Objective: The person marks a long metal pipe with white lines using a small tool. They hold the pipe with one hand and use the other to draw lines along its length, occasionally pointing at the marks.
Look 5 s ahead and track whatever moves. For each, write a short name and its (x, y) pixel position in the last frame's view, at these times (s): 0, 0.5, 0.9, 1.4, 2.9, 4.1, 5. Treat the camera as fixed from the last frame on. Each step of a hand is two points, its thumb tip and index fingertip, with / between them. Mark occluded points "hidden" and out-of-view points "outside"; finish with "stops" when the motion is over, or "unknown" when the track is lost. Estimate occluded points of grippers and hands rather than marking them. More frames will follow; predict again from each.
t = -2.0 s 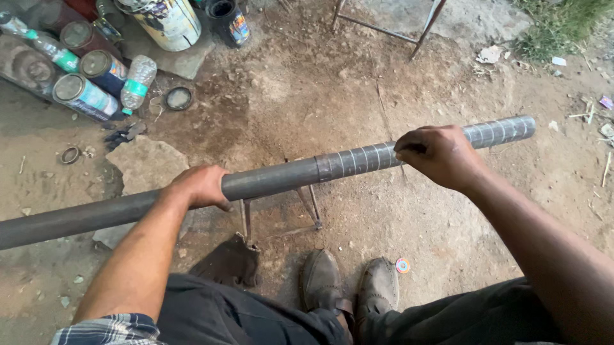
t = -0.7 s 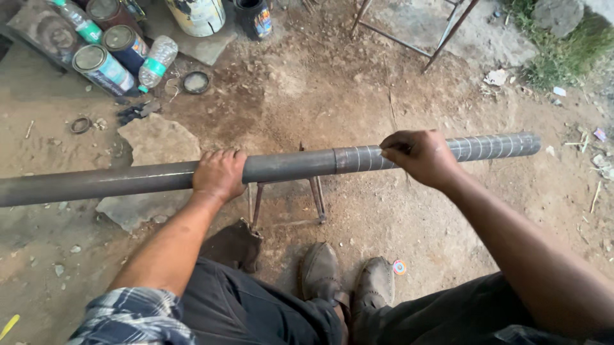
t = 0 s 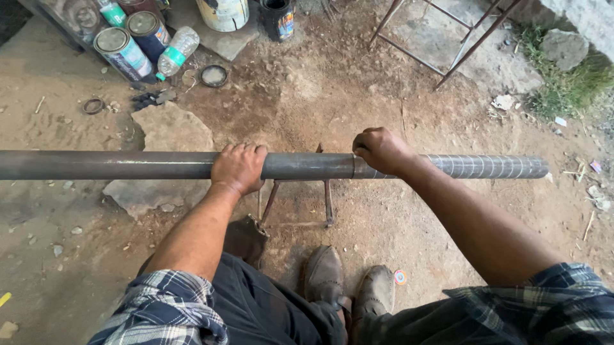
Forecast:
left hand: (253, 168)/(258, 152) (255, 168)/(258, 156) (256, 169)/(259, 157) (254, 167)/(258, 155) (255, 185)/(260, 167) stops
right hand: (357, 151)/(359, 152) (355, 153)/(357, 154) (355, 150)/(355, 152) (355, 147)/(358, 150) (355, 152)/(356, 154) (352, 146)/(352, 150) (350, 143)/(350, 144)

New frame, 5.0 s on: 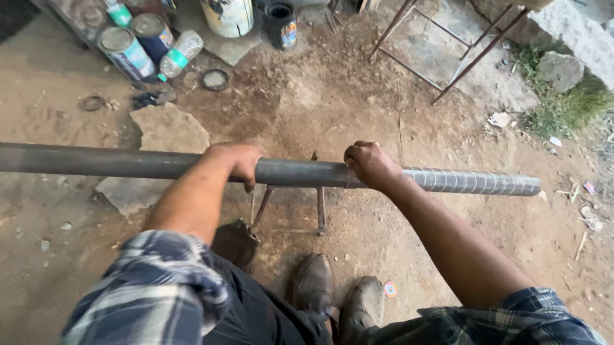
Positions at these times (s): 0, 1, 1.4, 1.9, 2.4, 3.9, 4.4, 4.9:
left hand: (251, 195)/(262, 178) (263, 195)/(261, 176) (260, 173)/(263, 161) (248, 186)/(253, 170) (255, 183)/(258, 168) (251, 183)/(256, 167) (253, 192)/(252, 173) (250, 192)/(256, 171)

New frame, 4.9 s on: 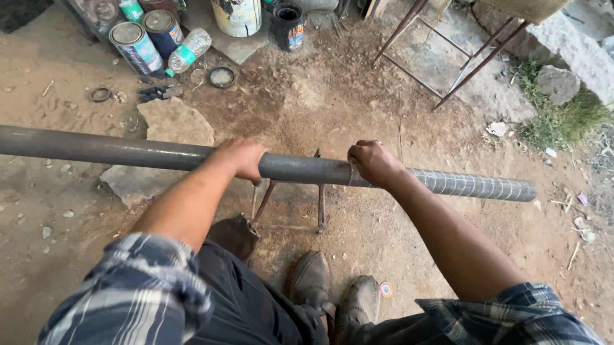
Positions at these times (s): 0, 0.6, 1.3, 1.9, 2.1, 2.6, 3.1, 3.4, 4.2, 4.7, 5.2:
long gray metal pipe with white lines: (307, 170) (312, 171) (317, 164) (331, 163) (329, 164) (320, 162) (308, 168) (320, 166) (315, 167) (307, 163) (303, 165)
small white chalk piece: hidden (365, 146) (510, 157) (533, 159) (520, 166) hidden hidden hidden hidden hidden hidden
left hand: (254, 184)/(260, 165) (259, 160)/(264, 152) (268, 172)/(275, 152) (321, 158)/(325, 115) (359, 190)/(358, 141) (359, 186)/(362, 150) (363, 188)/(366, 148) (368, 184)/(372, 152) (369, 189)/(356, 166) (357, 182)/(348, 171) (350, 177)/(352, 153)
right hand: (353, 158)/(353, 160) (365, 141)/(365, 144) (516, 160)/(514, 155) (540, 163)/(538, 164) (529, 167)/(526, 168) (532, 165)/(529, 164) (534, 186)/(529, 183) (535, 188)/(537, 187) (512, 191)/(524, 186) (505, 192)/(517, 186) (505, 193)/(514, 189)

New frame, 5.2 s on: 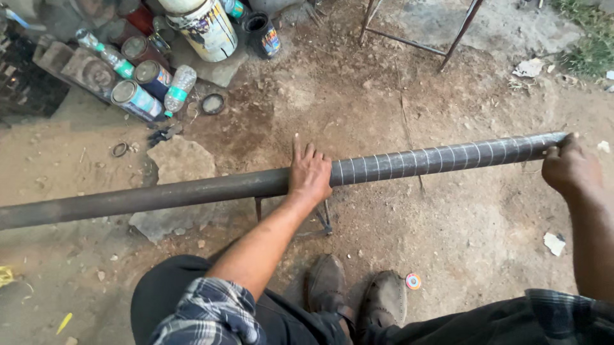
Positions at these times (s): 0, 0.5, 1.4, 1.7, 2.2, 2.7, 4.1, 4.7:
long gray metal pipe with white lines: (280, 182) (271, 180) stops
left hand: (324, 185)/(321, 158) (314, 195)/(309, 173) (316, 195)/(312, 168) (322, 199)/(314, 158) (326, 193)/(315, 157) (326, 194)/(317, 171) (327, 192)/(321, 167) (327, 193)/(324, 168)
right hand: (555, 148)/(572, 138) (548, 149)/(568, 138) (541, 149)/(563, 134) (544, 146)/(564, 135) (549, 146)/(562, 141) stops

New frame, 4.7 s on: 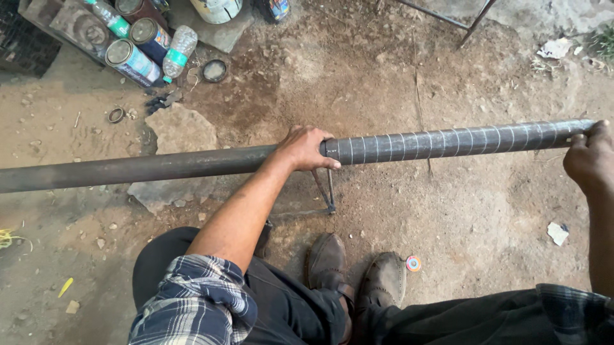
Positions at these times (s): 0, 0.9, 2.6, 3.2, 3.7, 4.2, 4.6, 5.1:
long gray metal pipe with white lines: (280, 157) (279, 152) (299, 149) (287, 171) (319, 154) (271, 150) (325, 145) (333, 146)
small white chalk piece: hidden hidden hidden hidden hidden (567, 63) (597, 60) outside
left hand: (337, 170)/(335, 144) (333, 169)/(333, 136) (235, 166)/(236, 144) (228, 197)/(231, 178) (264, 173)/(267, 157) (205, 178)/(204, 156) (256, 166)/(257, 149) (253, 170)/(255, 151)
right hand: (580, 133)/(593, 128) (585, 124)/(599, 116) outside unknown

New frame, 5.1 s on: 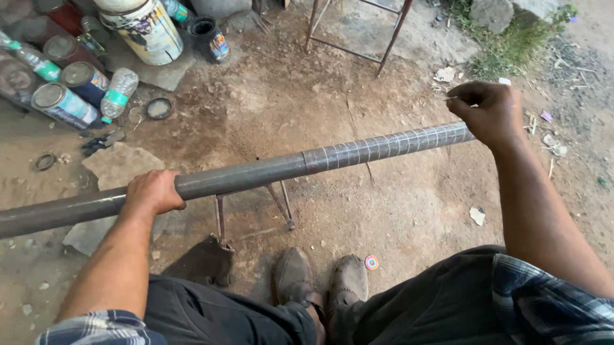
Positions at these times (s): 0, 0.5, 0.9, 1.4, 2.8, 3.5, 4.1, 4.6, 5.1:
long gray metal pipe with white lines: (259, 173) (270, 169) (272, 172) (278, 175) (280, 174) (273, 169) (287, 165) (267, 171) (283, 178)
small white chalk piece: (448, 99) (396, 118) (332, 158) (322, 157) (322, 157) hidden hidden hidden hidden
left hand: (177, 202)/(178, 183) (190, 194)/(190, 180) (195, 206)/(196, 183) (196, 204)/(198, 186) (201, 207)/(203, 184) (203, 200)/(202, 180) unknown
right hand: (450, 103)/(452, 96) (399, 119)/(397, 113) (337, 155)/(334, 154) (324, 155)/(323, 154) (323, 154)/(321, 153) (314, 150)/(308, 140) (314, 147)/(303, 130) (308, 150)/(296, 133) (324, 152)/(319, 146)

